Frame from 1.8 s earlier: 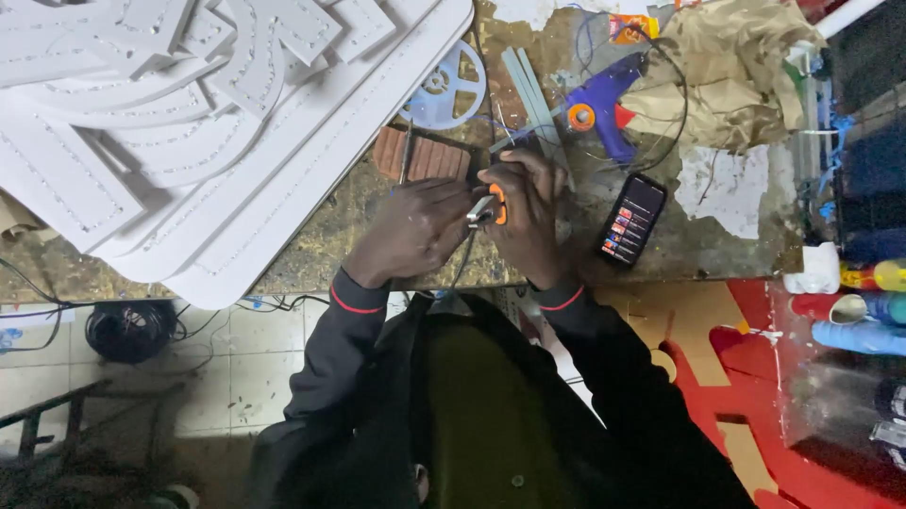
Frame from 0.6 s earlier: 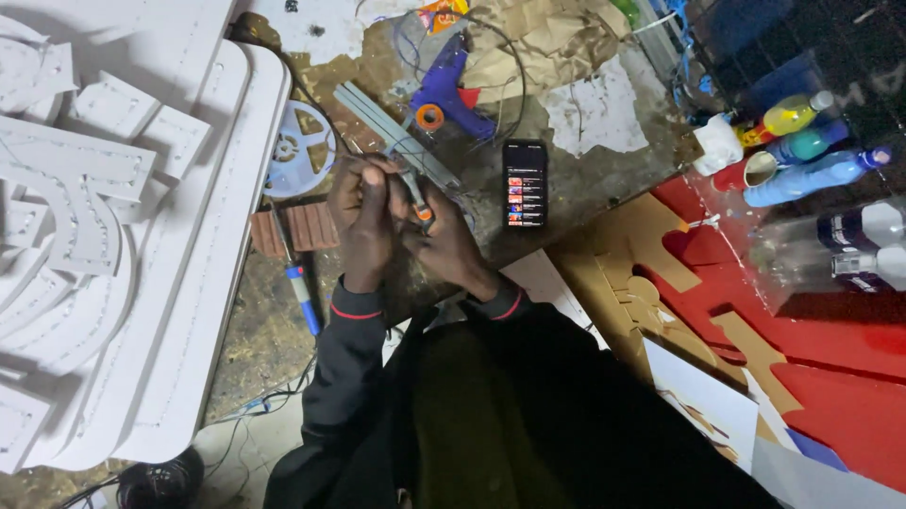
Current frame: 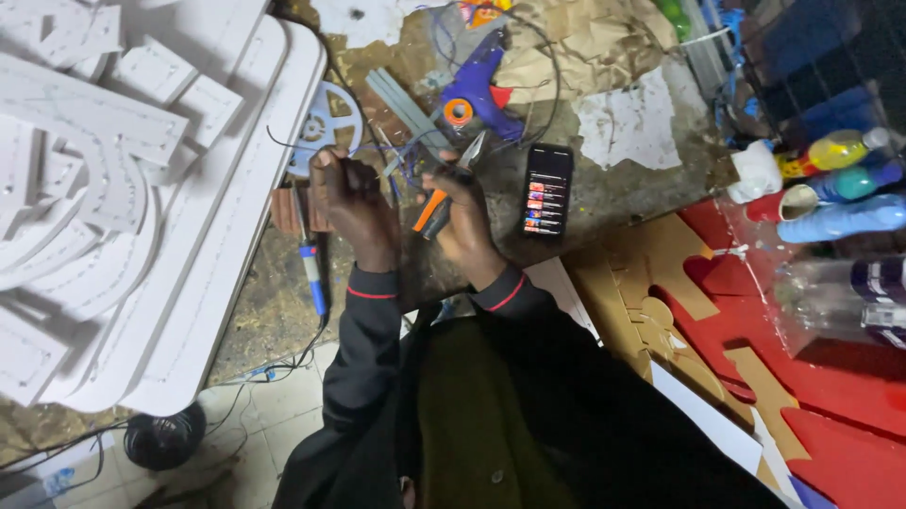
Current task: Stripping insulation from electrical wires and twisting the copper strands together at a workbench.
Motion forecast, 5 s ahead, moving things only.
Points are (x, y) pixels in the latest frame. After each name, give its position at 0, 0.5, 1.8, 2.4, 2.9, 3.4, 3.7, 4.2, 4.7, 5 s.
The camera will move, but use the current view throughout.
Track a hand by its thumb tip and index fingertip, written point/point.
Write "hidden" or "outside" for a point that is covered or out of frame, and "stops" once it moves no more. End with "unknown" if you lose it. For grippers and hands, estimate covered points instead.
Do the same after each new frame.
orange-handled pliers: (450, 187) (425, 228) (435, 158) (424, 176) (398, 173) (449, 199) (468, 185) (447, 202) (440, 214) (462, 211)
short dark wire: (290, 144) (343, 157) (399, 167) (399, 180) (373, 137) (377, 145) (410, 129) (398, 91) hidden hidden
left hand: (326, 153)/(343, 160) (339, 157)/(360, 162) (411, 183)/(418, 198) (398, 179)/(404, 177) (356, 143)/(375, 146) (359, 150)/(376, 160) (401, 132)/(408, 159) (395, 94)/(397, 97) (406, 150)/(405, 146) (456, 154)/(469, 138)
right hand: (422, 176)/(441, 158) (421, 193)/(400, 195) (414, 175)/(420, 143) (404, 208)/(399, 178) (377, 188)/(375, 173) (431, 189)/(437, 190) (449, 205)/(452, 183) (437, 220)/(436, 201) (437, 242)/(421, 210) (456, 243)/(439, 203)

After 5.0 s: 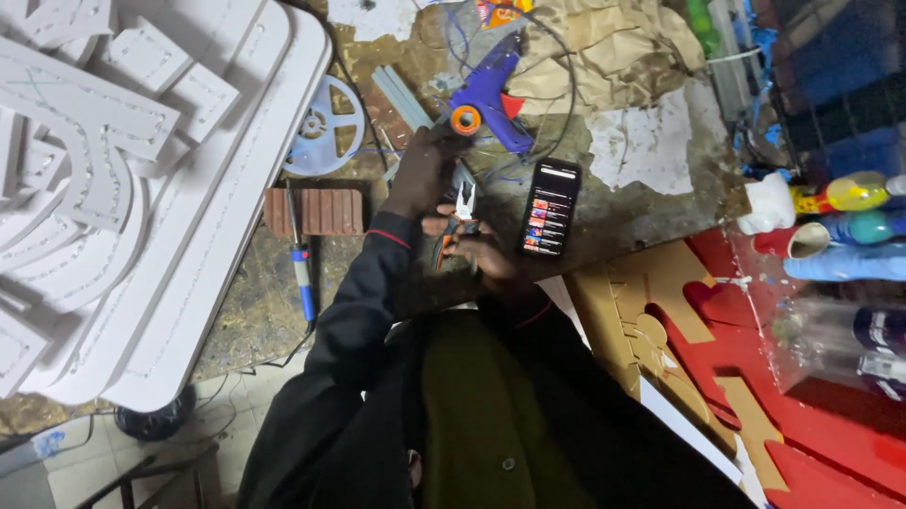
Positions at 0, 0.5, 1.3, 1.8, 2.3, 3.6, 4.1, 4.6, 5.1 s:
orange-handled pliers: (459, 219) (457, 220) (443, 218) (423, 192) (442, 205) (433, 207) (436, 202) (434, 203) (428, 213)
short brown wire: hidden (386, 142) (356, 203) (392, 196) (413, 206) (417, 205) (422, 202) (413, 211) (403, 207)
left hand: (457, 159)/(471, 143) (372, 116)/(383, 114) (343, 154)/(342, 137) (386, 182)/(386, 176) (407, 206)/(413, 184) (417, 206)/(410, 177) (423, 204)/(416, 179) (396, 212)/(413, 199) (389, 210)/(402, 198)
right hand: (450, 252)/(436, 208) (445, 240)/(437, 200) (428, 228)/(424, 194) (402, 205)/(404, 180) (424, 214)/(420, 196) (427, 219)/(425, 189) (425, 213)/(422, 187) (417, 216)/(416, 200) (401, 240)/(407, 216)

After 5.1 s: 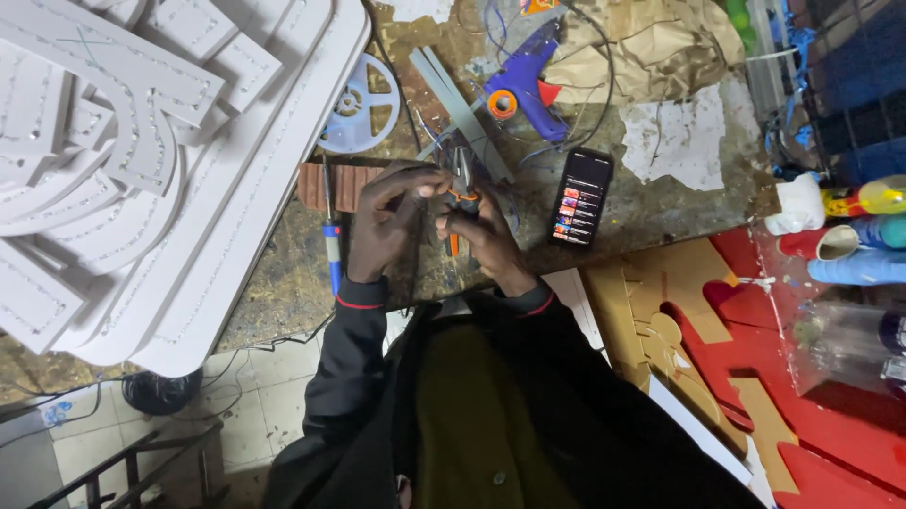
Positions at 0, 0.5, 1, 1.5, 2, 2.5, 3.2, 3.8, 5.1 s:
orange-handled pliers: (462, 194) (438, 185) (419, 159) (433, 183) (429, 174) (424, 190) (460, 177) (463, 166) (438, 233)
short brown wire: (444, 184) (417, 154) (382, 128) (384, 186) (384, 169) (381, 193) (403, 183) (423, 173) (405, 242)
left hand: (430, 186)/(445, 174) (402, 165)/(417, 167) (353, 117)/(363, 120) (336, 157)/(347, 160) (357, 154)/(366, 155) (290, 126)/(291, 129) (313, 139)/(320, 139) (405, 177)/(413, 168) (425, 242)/(427, 236)
right hand: (433, 219)/(440, 196) (416, 221)/(421, 199) (399, 165)/(400, 159) (419, 174)/(414, 163) (397, 183)/(407, 158) (395, 207)/(405, 183) (454, 155)/(452, 148) (432, 181)/(440, 162) (422, 233)/(425, 203)

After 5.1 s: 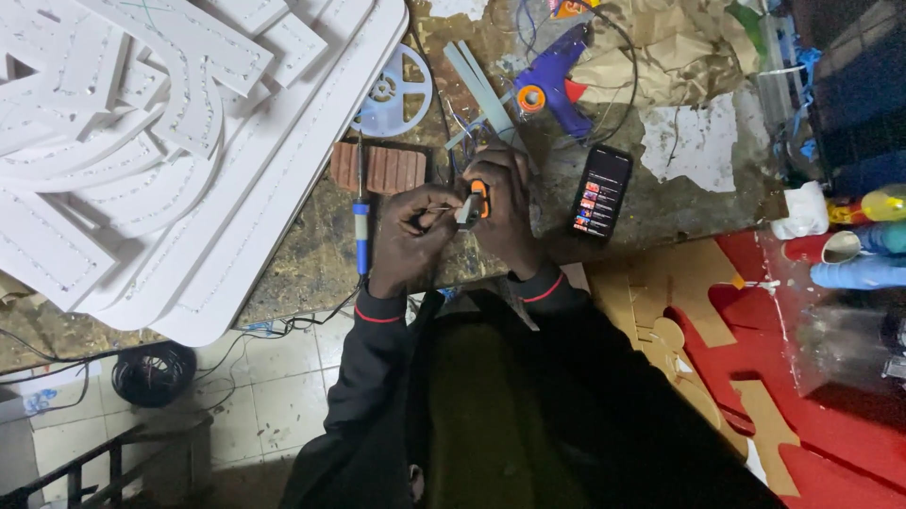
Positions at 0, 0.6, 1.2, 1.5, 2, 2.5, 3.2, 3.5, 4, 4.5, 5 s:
orange-handled pliers: (474, 202) (471, 189) (484, 186) (478, 193) (455, 185) (477, 193) (505, 159) (518, 170) (508, 194) (511, 164) (500, 155)
short brown wire: (443, 209) (439, 201) (460, 172) (467, 170) (433, 159) (410, 116) (455, 131) (473, 80) hidden hidden hidden
short blue wire: hidden hidden hidden hidden hidden hidden hidden hidden hidden (464, 136) (428, 158)
left hand: (462, 211)/(464, 204) (450, 201)/(451, 193) (470, 188)/(476, 182) (473, 173)/(483, 165) (423, 150)/(435, 154) (413, 117)/(425, 130) (435, 126)/(448, 130) (463, 82)/(469, 93) (506, 124)/(510, 119) (460, 109)/(466, 97) (424, 133)/(433, 129)
right hand: (460, 201)/(463, 174) (442, 186)/(466, 164) (463, 184)/(465, 179) (456, 216)/(450, 189) (434, 212)/(436, 190) (462, 187)/(464, 185) (485, 164)/(490, 152) (493, 168)/(497, 158) (484, 180)/(491, 176) (489, 170)/(494, 156) (485, 142)/(480, 136)

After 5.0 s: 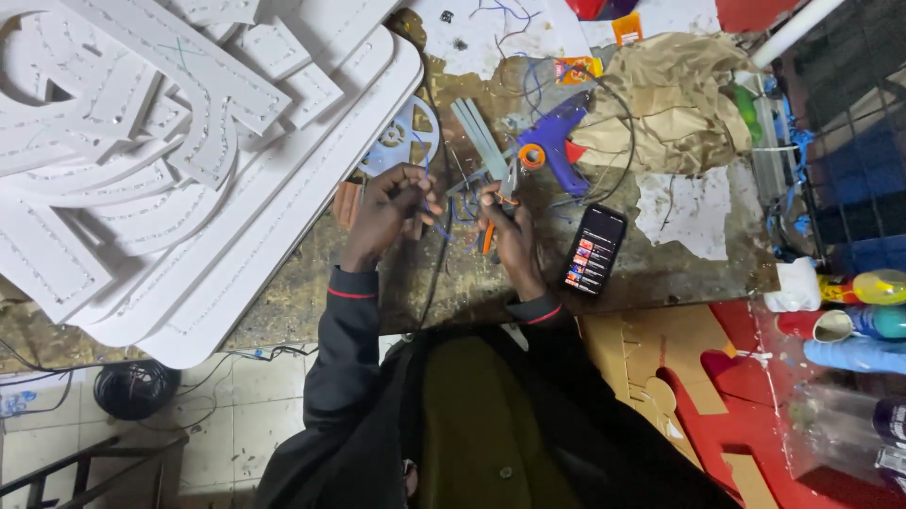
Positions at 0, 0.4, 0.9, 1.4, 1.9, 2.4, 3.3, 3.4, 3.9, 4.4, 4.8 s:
orange-handled pliers: (500, 208) (494, 198) (499, 212) (489, 220) (477, 223) (478, 223) (468, 221) (464, 215) (458, 214) (478, 237) (469, 254)
short blue wire: (429, 206) (450, 197) (482, 205) (472, 223) (458, 226) (459, 227) (428, 197) (421, 201) (414, 184) (351, 159) (349, 151)
left hand: (427, 183)/(436, 179) (441, 180)/(452, 176) (476, 208)/(484, 196) (469, 221)/(474, 219) (460, 224)/(465, 224) (462, 226)/(469, 225) (440, 215)/(448, 207) (434, 205)/(441, 201) (405, 200)/(429, 204) (374, 179)/(386, 186) (383, 182)/(399, 177)
right hand: (486, 195)/(483, 188) (471, 212)/(472, 184) (494, 212)/(497, 186) (462, 215)/(482, 192) (446, 225)/(473, 193) (448, 222)/(477, 194) (451, 219)/(457, 209) (447, 224)/(451, 211) (434, 239)/(441, 230) (465, 227)/(476, 229) (465, 224)/(453, 218)

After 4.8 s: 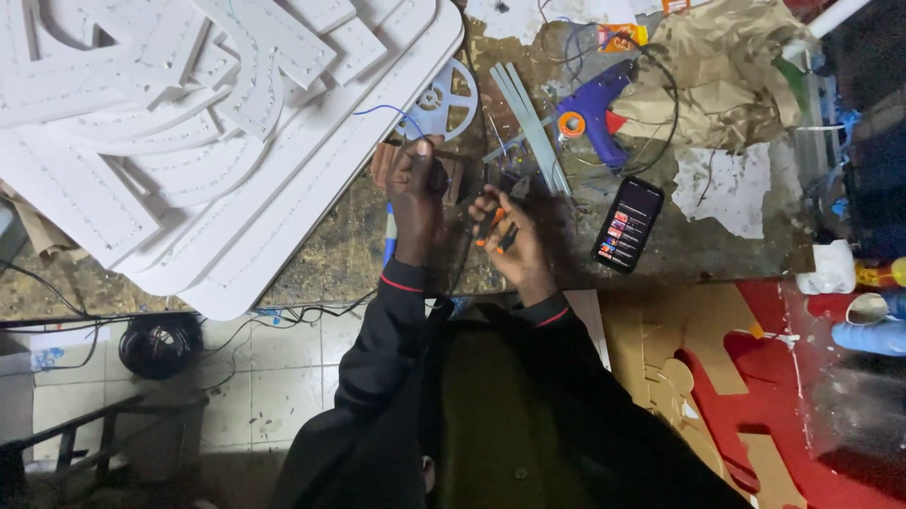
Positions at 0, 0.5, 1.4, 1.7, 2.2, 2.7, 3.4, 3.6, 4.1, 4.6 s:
orange-handled pliers: (501, 225) (518, 187) (512, 188) (513, 192) (532, 184) (508, 190) (511, 166) (556, 182) (550, 197) (550, 186)
short blue wire: (394, 112) (492, 169) (486, 194) (488, 198) (489, 171) (482, 153) (454, 89) (444, 86) outside outside
left hand: (426, 145)/(440, 141) (490, 173)/(496, 175) (475, 177)/(449, 200) (479, 187)/(459, 206) (451, 164)/(441, 181) (498, 162)/(505, 161) (459, 99)/(471, 107) (463, 117)/(477, 123) (563, 18)/(529, 1) (519, 142)/(511, 134)
right hand: (499, 194)/(486, 189) (492, 199)/(497, 185) (497, 213)/(492, 193) (500, 212)/(491, 195) (507, 205)/(515, 182) (480, 201)/(489, 166) (493, 164)/(491, 168) (532, 175)/(553, 167) (528, 196)/(538, 186) (534, 185)/(540, 176)

